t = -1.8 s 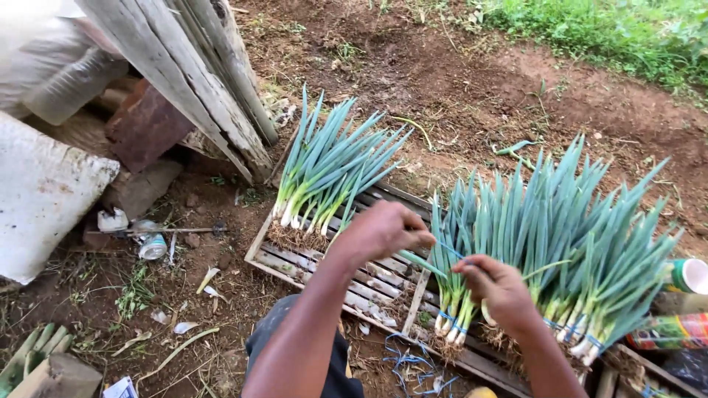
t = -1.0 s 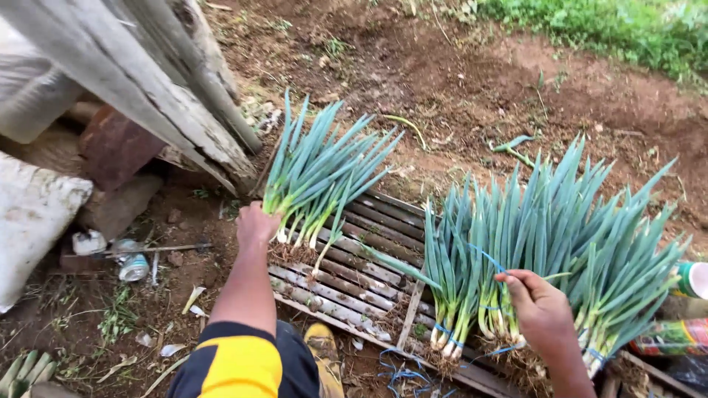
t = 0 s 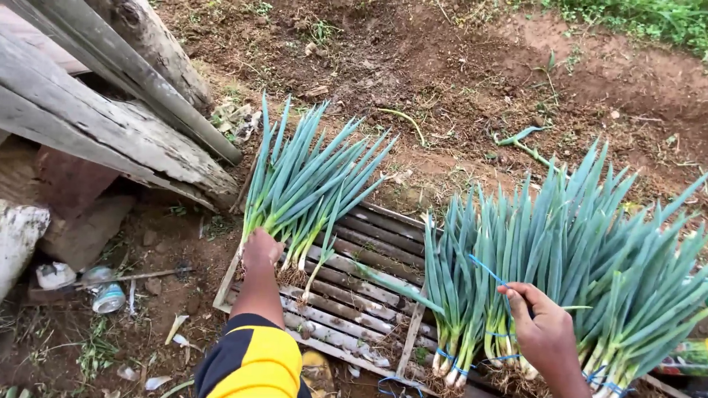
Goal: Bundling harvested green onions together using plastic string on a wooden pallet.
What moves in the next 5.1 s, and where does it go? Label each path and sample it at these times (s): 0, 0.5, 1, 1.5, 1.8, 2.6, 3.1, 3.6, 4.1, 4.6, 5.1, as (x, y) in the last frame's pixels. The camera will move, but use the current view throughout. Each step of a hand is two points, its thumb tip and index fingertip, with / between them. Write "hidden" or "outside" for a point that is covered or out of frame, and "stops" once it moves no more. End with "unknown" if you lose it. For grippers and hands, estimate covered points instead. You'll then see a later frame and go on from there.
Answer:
bunch of green onions: (283, 193) (282, 196) (287, 199) (291, 200) (293, 201) (320, 170) (348, 233) (339, 230) (344, 225) (360, 240) (503, 278)
blue plastic string: (497, 279) (496, 276) (497, 279) (504, 281) (507, 287) (507, 316) (495, 330) (479, 315) (488, 326) (580, 330) (603, 386)
left hand: (283, 246)/(264, 239) (276, 238)/(263, 217) (264, 236)/(260, 231) (269, 239)/(256, 223) (269, 237)/(262, 238) (293, 203)/(292, 205) (331, 260)/(321, 261) (317, 281)/(308, 277) (319, 278)/(314, 276) (347, 269)/(347, 271) (471, 277)/(448, 270)
right hand: (509, 295)/(498, 294) (512, 297)/(503, 291) (512, 299)/(503, 291) (522, 303)/(512, 296) (525, 307)/(514, 300) (528, 342)/(516, 338) (517, 353)/(503, 339) (501, 338)/(490, 323) (511, 345)/(497, 340) (589, 360)/(566, 351) (573, 392)/(552, 389)

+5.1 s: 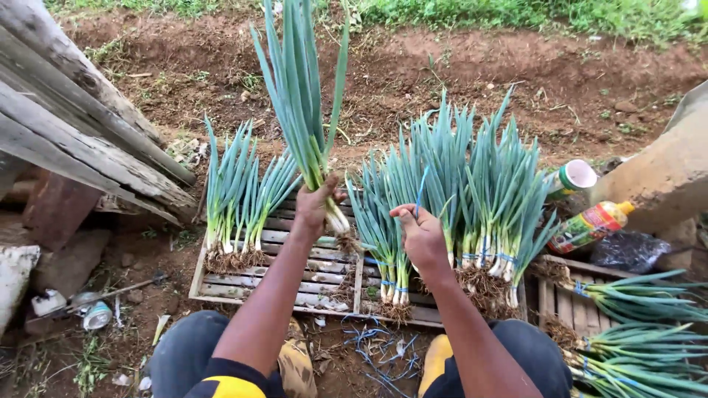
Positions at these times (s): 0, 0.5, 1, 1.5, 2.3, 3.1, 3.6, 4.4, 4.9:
bunch of green onions: (304, 127) (318, 136) (326, 130) (321, 126) (313, 125) (346, 131) (323, 124) (341, 137) (346, 137)
blue plastic string: (418, 202) (396, 202) (379, 199) (361, 188) (409, 163) (392, 172) (392, 155) (449, 154) (416, 170)
left hand: (336, 171)/(329, 179) (344, 195)/(352, 211) (361, 184)/(358, 179) (358, 172)/(350, 175) (333, 154)/(332, 158) (361, 169)/(357, 174) (343, 170)/(346, 159) (357, 176)/(356, 176) (367, 179)/(360, 180)
right hand: (405, 213)/(392, 216) (368, 236)/(365, 222) (358, 219)/(355, 212) (350, 203)/(350, 196) (393, 178)/(385, 176) (389, 190)/(380, 185) (394, 179)/(392, 155) (440, 177)/(439, 171) (421, 184)/(418, 172)

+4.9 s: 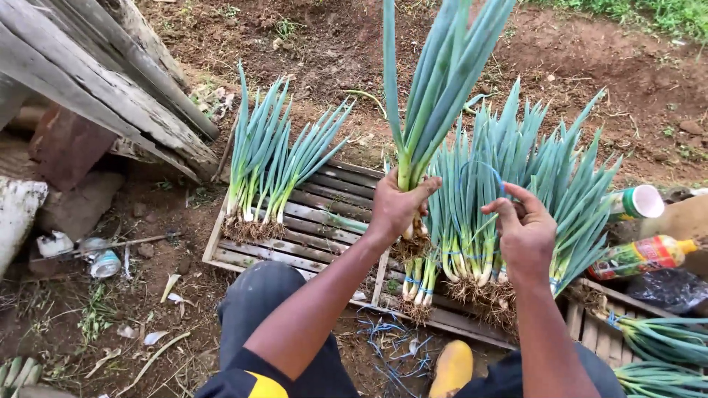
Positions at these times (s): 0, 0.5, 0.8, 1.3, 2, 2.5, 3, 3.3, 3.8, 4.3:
bunch of green onions: (421, 127) (460, 140) (475, 155) (475, 158) (480, 166) (423, 119) (376, 107) (362, 109) (375, 116) (468, 162)
blue plastic string: (499, 182) (444, 211) hidden hidden hidden (445, 200) (393, 211) (381, 207) (421, 205) (475, 207)
left hand: (438, 182)/(427, 180) (459, 200)/(421, 158) (454, 215)/(447, 208) (445, 211)/(433, 207) (449, 214)/(436, 209) (417, 171)/(414, 168) (394, 149)/(397, 147) (381, 144)/(388, 136) (379, 149)/(390, 149) (454, 219)/(444, 224)
right hand: (502, 200)/(501, 186) (450, 218)/(449, 213) (435, 214)/(431, 224) (440, 226)/(433, 228) (446, 222)/(436, 223) (474, 212)/(466, 209) (392, 247)/(382, 234) (375, 284)/(359, 266) (449, 225)/(442, 219) (500, 201)/(492, 193)

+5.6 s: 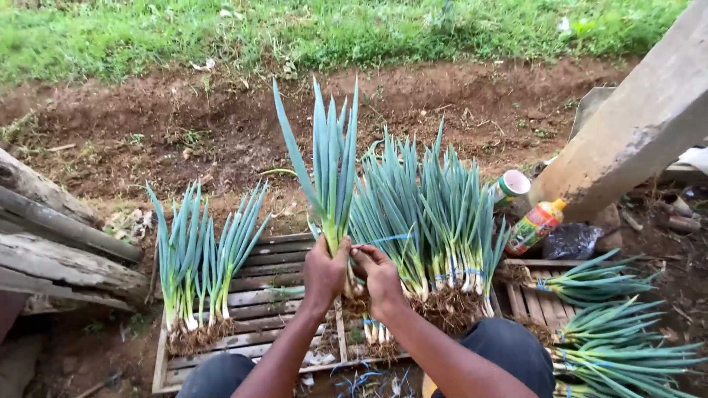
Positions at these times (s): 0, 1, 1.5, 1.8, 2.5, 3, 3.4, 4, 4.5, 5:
bunch of green onions: (333, 199) (369, 205) (348, 220) (346, 223) (348, 226) (346, 225) (349, 222) (347, 225) (349, 222) (354, 223)
blue plastic string: (371, 242) (373, 247) (359, 257) (356, 255) (368, 249) hidden hidden hidden hidden (357, 248)
left hand: (348, 241)/(349, 244) (358, 255)/(356, 257) (356, 245)/(351, 247) (356, 246)/(359, 244) (361, 245)/(358, 245) (356, 243)/(354, 242) (357, 252)/(359, 247) (355, 248)/(354, 254) (351, 250)/(348, 246) (349, 247)/(352, 243)
right hand: (358, 254)/(350, 251) (381, 235)/(382, 233) (358, 249)/(360, 247) (354, 258)/(354, 252) (352, 259)/(353, 252) (347, 259)/(348, 254) (352, 253)/(351, 251) (352, 257)/(352, 251) (350, 255)/(354, 246) (354, 255)/(361, 243)

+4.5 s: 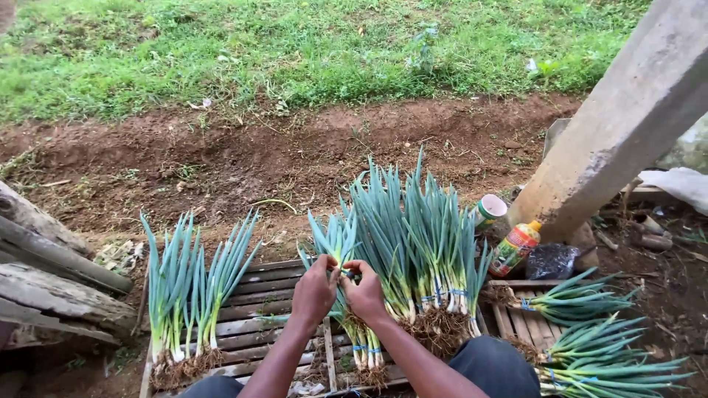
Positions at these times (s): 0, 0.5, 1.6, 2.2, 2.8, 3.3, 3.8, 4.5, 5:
bunch of green onions: (337, 247) (342, 247) (340, 235) (344, 230) (342, 229) (336, 233) (335, 232) (335, 243) (341, 251)
left hand: (339, 274)/(336, 269) (338, 270)/(341, 266) (343, 269)/(342, 266) (344, 266)/(345, 266) (338, 267)/(344, 276) stops
right hand: (339, 278)/(342, 269) (342, 278)/(349, 266) (348, 282)/(351, 263) (348, 276)/(351, 260) (348, 275)/(351, 267) (344, 274)/(349, 273) (349, 276)/(351, 279) (357, 271)/(351, 267) (363, 277)/(359, 280)

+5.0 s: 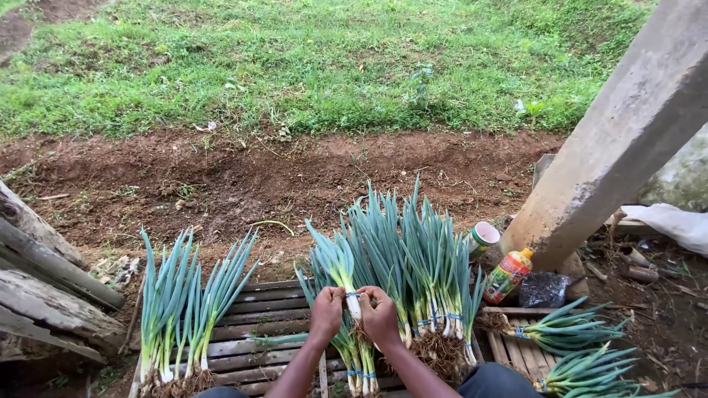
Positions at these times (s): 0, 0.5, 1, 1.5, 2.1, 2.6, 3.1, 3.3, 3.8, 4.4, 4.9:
bunch of green onions: (340, 269) (340, 284) (342, 299) (342, 303) (341, 291) (341, 288) (340, 286) (341, 286) stops
blue plastic string: (352, 294) (352, 307) (351, 328) (356, 332) (355, 322) hidden hidden hidden (356, 311) (356, 317) (359, 326)
left hand: (340, 289)/(346, 296) (339, 304)/(344, 313) (344, 329)/(345, 339) (352, 337)/(346, 342) (356, 318)/(353, 322) (359, 318)/(357, 317) (356, 314)/(359, 314) (357, 317)/(360, 316) (348, 317)/(346, 324) (347, 301)/(349, 310) (356, 307)/(347, 313)
right hand: (361, 295)/(357, 298) (372, 300)/(369, 307) (369, 312)/(371, 321) (367, 314)/(367, 320) (366, 304)/(366, 311) (363, 296)/(362, 302) (351, 311)/(349, 305) (352, 308)/(352, 307) (365, 297)/(363, 299) (357, 305)/(354, 305) (360, 320)/(359, 318)

